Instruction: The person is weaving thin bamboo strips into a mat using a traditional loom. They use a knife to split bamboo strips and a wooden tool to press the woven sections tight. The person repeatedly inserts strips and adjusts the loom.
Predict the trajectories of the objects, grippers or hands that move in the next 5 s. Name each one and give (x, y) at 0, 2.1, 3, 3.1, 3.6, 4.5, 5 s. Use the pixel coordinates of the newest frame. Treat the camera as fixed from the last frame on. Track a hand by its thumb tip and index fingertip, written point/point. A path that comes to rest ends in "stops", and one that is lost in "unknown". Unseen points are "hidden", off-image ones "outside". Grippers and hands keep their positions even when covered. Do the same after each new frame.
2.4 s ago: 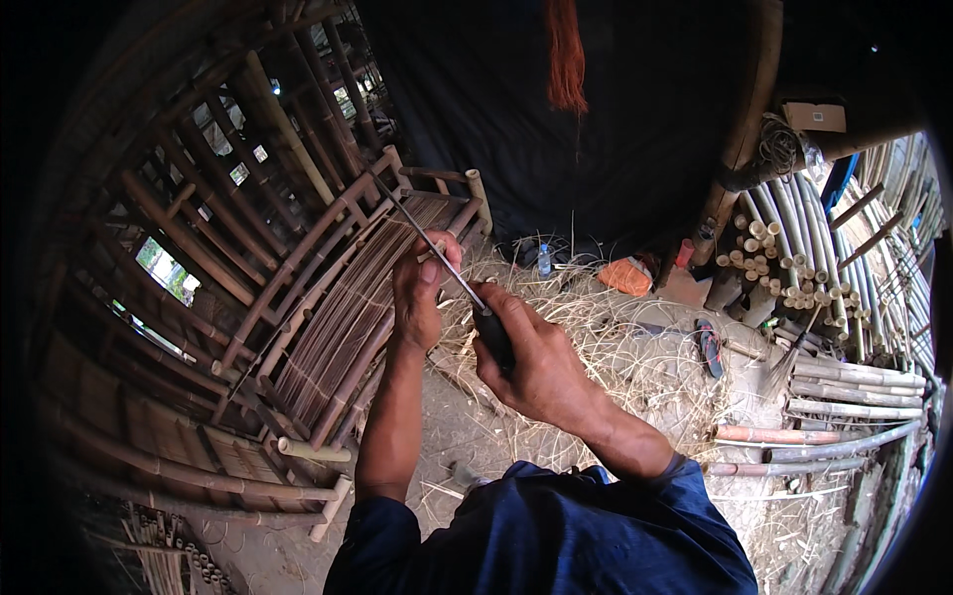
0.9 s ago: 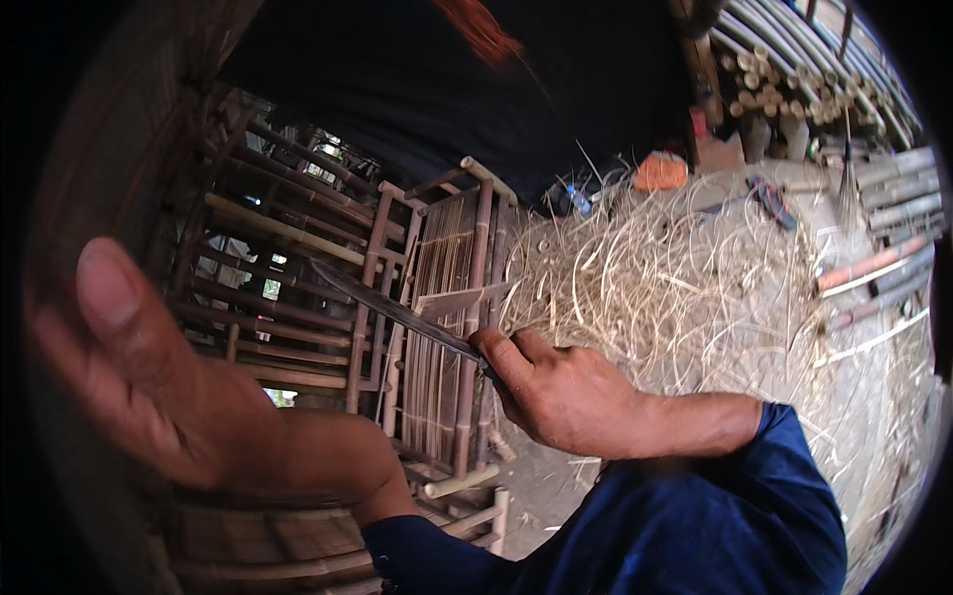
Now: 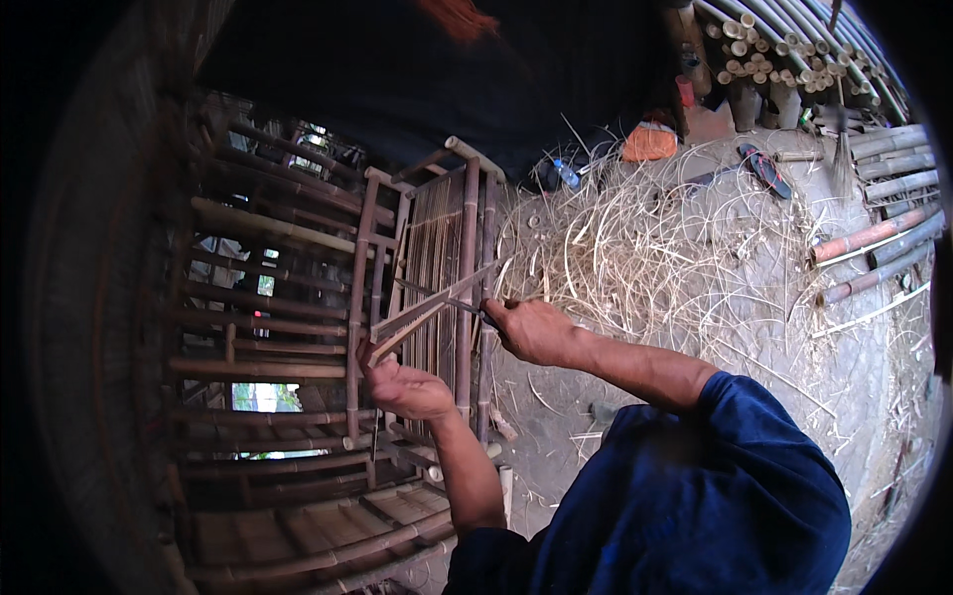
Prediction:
large knife with black handle: (459, 303) (435, 315) (455, 343) (458, 348) (464, 339) (570, 318) (590, 305)
long bamboo strip with dark skin: (414, 311) (275, 359) (364, 343) (357, 350) (310, 338) (323, 366) (383, 366)
long pale bamboo strip: (414, 324) (291, 381) (384, 324) (376, 331) (334, 315) (330, 343) (373, 351)
left hand: (385, 362)/(386, 323) (214, 400)/(214, 398) (383, 330)/(381, 337) (374, 331)/(373, 338) (315, 317)/(313, 322) (277, 365)/(278, 373) (328, 423)/(336, 426)
right hand: (512, 328)/(502, 307) (448, 315)/(449, 307) (468, 341)/(470, 335) (472, 347)/(473, 341) (479, 338)/(480, 333) (580, 333)/(586, 325) (597, 318)/(602, 320)

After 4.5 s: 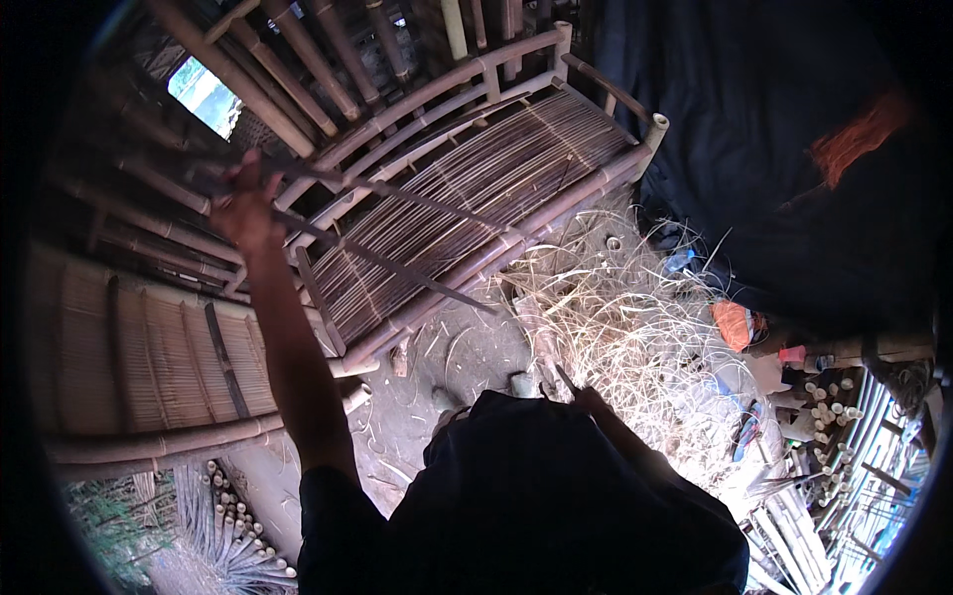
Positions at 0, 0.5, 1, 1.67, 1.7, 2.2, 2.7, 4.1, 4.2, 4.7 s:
large knife with black handle: (567, 381) (600, 405) (572, 345) (607, 248) (610, 247) (629, 229) (521, 215) (509, 217) (583, 192) (686, 151)
long bamboo strip with dark skin: (320, 235) (365, 235) (377, 307) (544, 278) (547, 278) (538, 206) (553, 197) (531, 203) (548, 208) (544, 227)
long pale bamboo strip: (350, 181) (368, 202) (365, 296) (393, 239) stops
left hand: (245, 166)/(234, 176) (241, 248)/(247, 252) (332, 299)/(341, 300) (456, 325)/(455, 327) (472, 319)/(468, 312) (529, 238)/(530, 243) (562, 224)/(557, 207) (554, 230)/(537, 194) (549, 251)/(541, 215) (453, 336)/(467, 282)
right hand: (563, 403)/(572, 401) (594, 421)/(596, 427) (556, 354)/(562, 361) (582, 257)/(576, 265) (583, 256)/(577, 263) (613, 246)/(620, 253) (550, 251)/(567, 238) (547, 242)/(554, 244) (590, 211)/(591, 228) (696, 172)/(688, 191)

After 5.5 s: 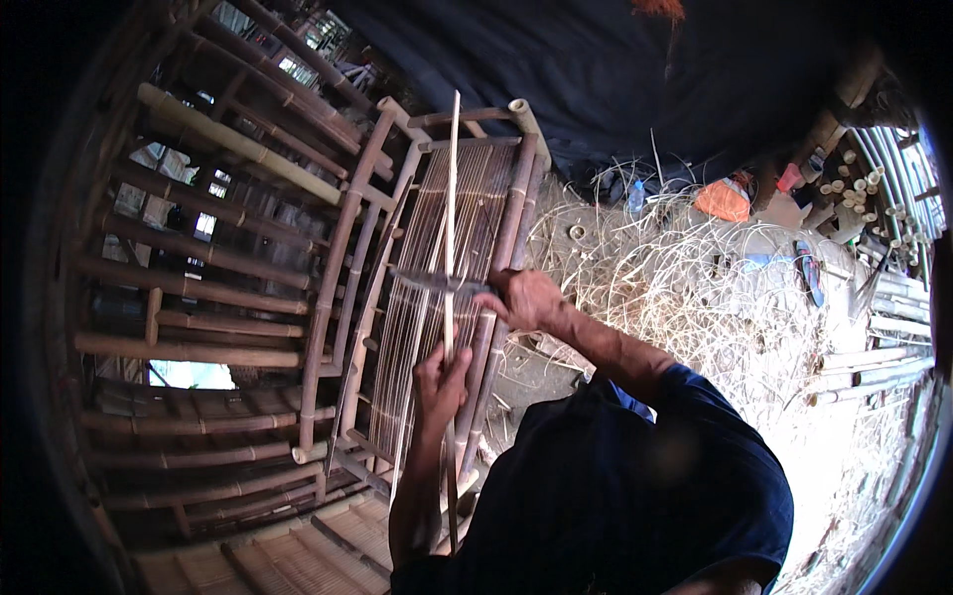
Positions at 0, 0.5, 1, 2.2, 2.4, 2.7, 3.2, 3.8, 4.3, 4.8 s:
large knife with black handle: (451, 284) (575, 106) (457, 329) (610, 227) (618, 235) (557, 436) (623, 373) (596, 373) (591, 340) (683, 209)
long bamboo strip with dark skin: (448, 320) (465, 305) (450, 337) (509, 472) (363, 437) (433, 564) (581, 458) (561, 464) (549, 460) (594, 422)
left hand: (466, 354)/(462, 338) (467, 487)/(464, 471) (471, 379)/(457, 356) (477, 586)/(467, 571) (437, 586)/(416, 576) (449, 560)/(436, 536) (571, 523)/(552, 498) (574, 500)/(563, 487) (554, 526)/(544, 499) (539, 574)/(530, 549)
right hand: (479, 298)/(503, 289) (588, 128)/(606, 147) (480, 348)/(498, 330) (618, 262)/(641, 268) (619, 287)/(627, 285) (557, 466)/(560, 463) (597, 408)/(598, 415) (606, 408)/(620, 396) (601, 381)/(618, 375) (683, 257)/(690, 274)

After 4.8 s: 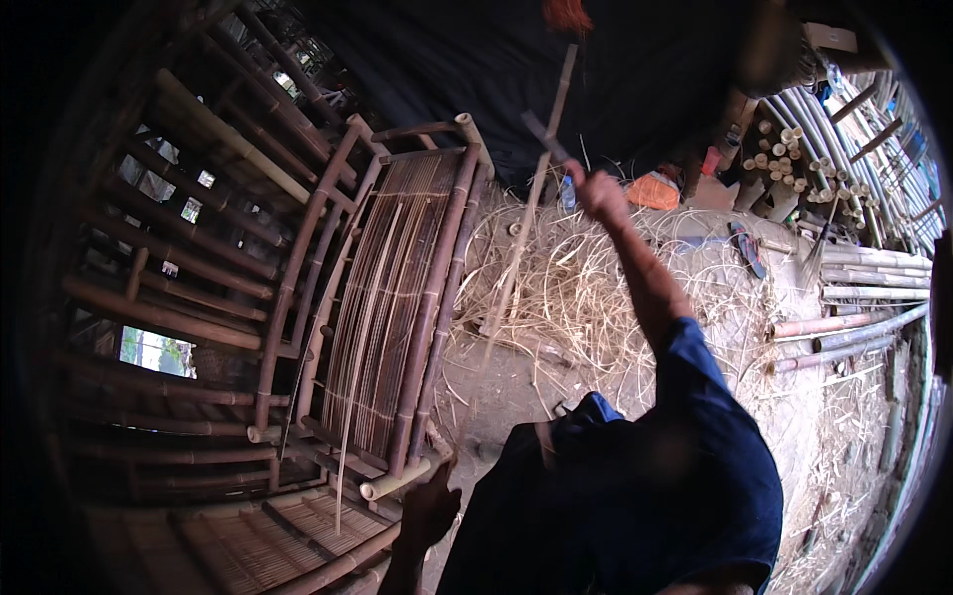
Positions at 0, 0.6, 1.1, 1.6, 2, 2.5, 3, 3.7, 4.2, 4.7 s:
large knife with black handle: (552, 144) (485, 300) (488, 296) (546, 174) (539, 337) (542, 240) (476, 372) (478, 316) (565, 202) (477, 300)
long bamboo strip with dark skin: (497, 320) (479, 349) (467, 369) (497, 348) (494, 358) (493, 353) (474, 354) (470, 354) (506, 343) (471, 335)
left hand: (462, 494)/(451, 464) (472, 378)/(479, 363) (466, 435)/(469, 418) (456, 482)/(464, 473) (482, 417)/(488, 423) (438, 492)/(448, 501) (495, 380)/(487, 375) (482, 448)/(467, 416) (470, 514)/(455, 485) (476, 362)/(477, 349)
right hand: (556, 177)/(574, 200) (474, 323)/(485, 335) (511, 294)/(536, 288) (572, 202)/(591, 214) (524, 355)/(527, 368) (530, 258)/(533, 273) (500, 379)/(520, 366) (502, 315)/(521, 311) (553, 209)/(547, 231) (477, 322)/(495, 324)

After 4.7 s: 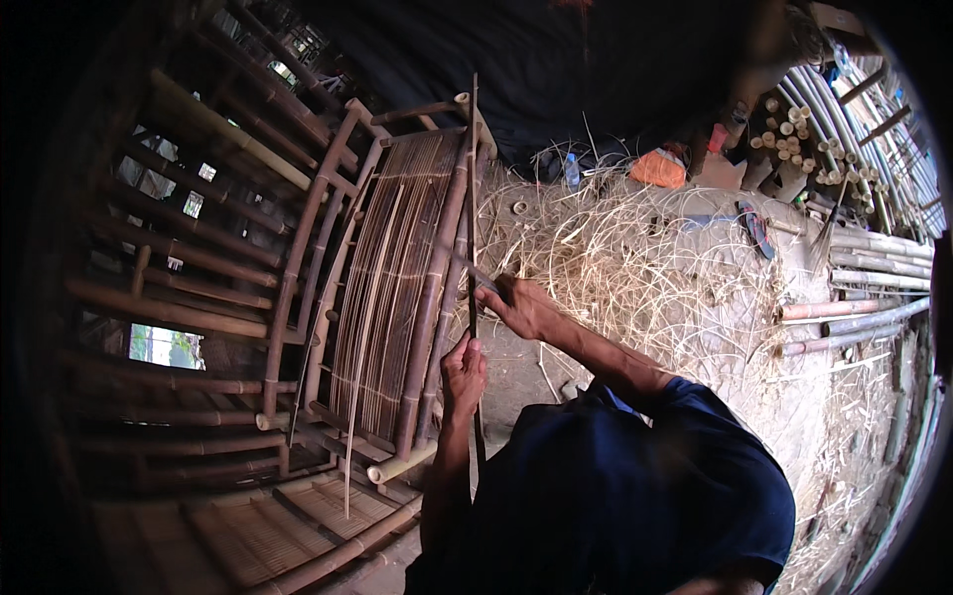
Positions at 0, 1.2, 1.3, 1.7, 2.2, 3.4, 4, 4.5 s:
large knife with black handle: (479, 277) (598, 202) (584, 247) (562, 281) (635, 330) (535, 220) (513, 301) (612, 197)
long bamboo strip with dark skin: (474, 312) (490, 317) (494, 321) (526, 338) (511, 328) (487, 316) (507, 318) (551, 323)
left hand: (478, 341)/(480, 326) (463, 436)/(461, 420) (472, 409)/(469, 396) (491, 382)/(473, 366) (474, 430)/(478, 440) (453, 457)/(460, 466) (459, 457)/(459, 463) (453, 500)/(445, 501)
right hand: (479, 299)/(499, 301) (586, 197)/(593, 217) (564, 260)/(573, 275) (550, 298)/(549, 314) (623, 299)/(622, 326) (551, 237)/(578, 244) (532, 295)/(560, 291) (598, 207)/(596, 224)

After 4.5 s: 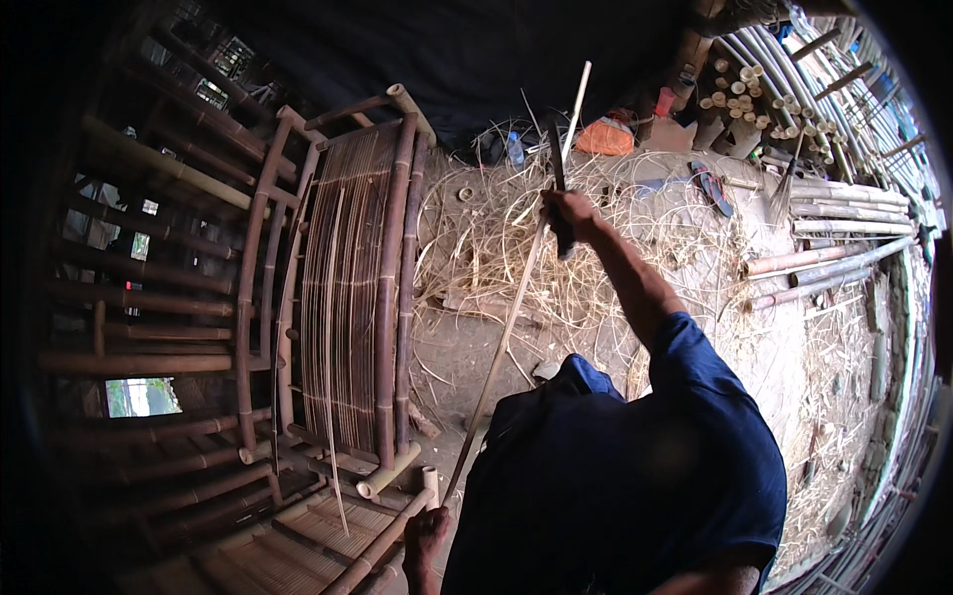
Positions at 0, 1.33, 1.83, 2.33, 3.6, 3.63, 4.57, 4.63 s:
large knife with black handle: (558, 178) (568, 198) (516, 207) (461, 340) (438, 329) (441, 328) (545, 299) (509, 323)
long bamboo strip with dark skin: (511, 320) (461, 347) (485, 321) (464, 332) (445, 312) (448, 311) (294, 478) (240, 507)
left hand: (444, 510)/(438, 512) (450, 468)/(452, 459) (443, 448)/(458, 461) (475, 375)/(474, 386) (449, 357)/(449, 343) (449, 361)/(449, 346) (290, 489)/(286, 471) (267, 494)/(268, 473)
right hand: (544, 191)/(544, 209) (549, 206)/(552, 197) (498, 240)/(503, 245) (487, 345)/(507, 330) (459, 330)/(491, 314) (463, 330)/(495, 313) (530, 327)/(530, 324) (516, 352)/(513, 348)

